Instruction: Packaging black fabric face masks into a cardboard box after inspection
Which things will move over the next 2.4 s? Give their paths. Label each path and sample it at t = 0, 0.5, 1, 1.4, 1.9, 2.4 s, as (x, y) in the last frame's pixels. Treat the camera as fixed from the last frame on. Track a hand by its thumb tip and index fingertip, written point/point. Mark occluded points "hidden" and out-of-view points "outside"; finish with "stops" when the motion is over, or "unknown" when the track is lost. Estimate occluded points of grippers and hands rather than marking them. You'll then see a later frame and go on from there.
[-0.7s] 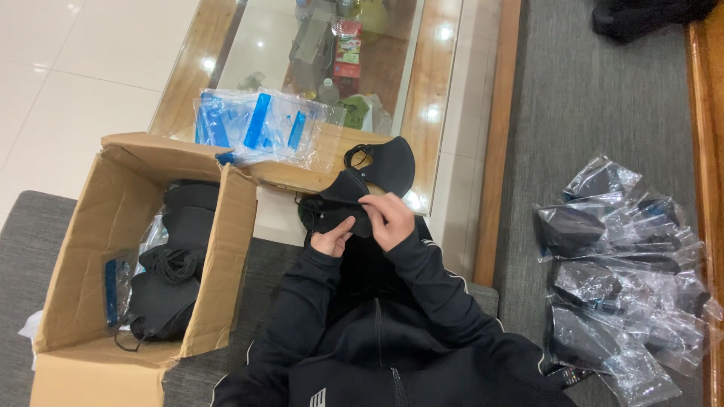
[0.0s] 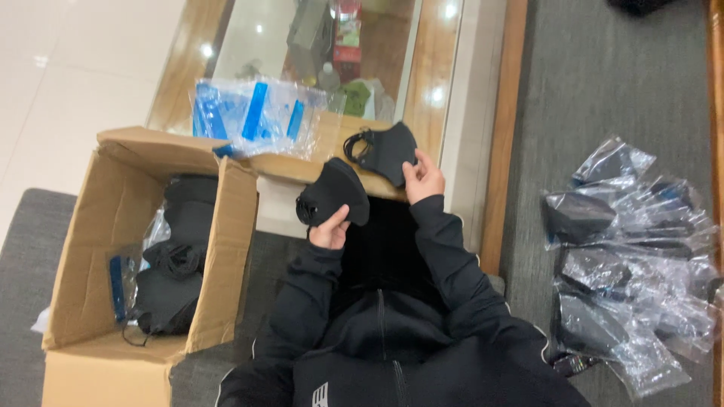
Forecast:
stack of black fabric masks: (335, 196) (343, 194) (343, 195) (344, 196) (348, 204) (345, 207)
left hand: (347, 202)/(346, 197) (356, 211)/(346, 200) (355, 207)/(351, 204) (358, 207)/(352, 198) (373, 211)/(350, 193) (374, 212)/(352, 192)
right hand: (406, 165)/(416, 152) (390, 168)/(395, 153) (386, 169)/(388, 156) (362, 189)/(366, 158) (367, 185)/(363, 169) (362, 187)/(358, 184)

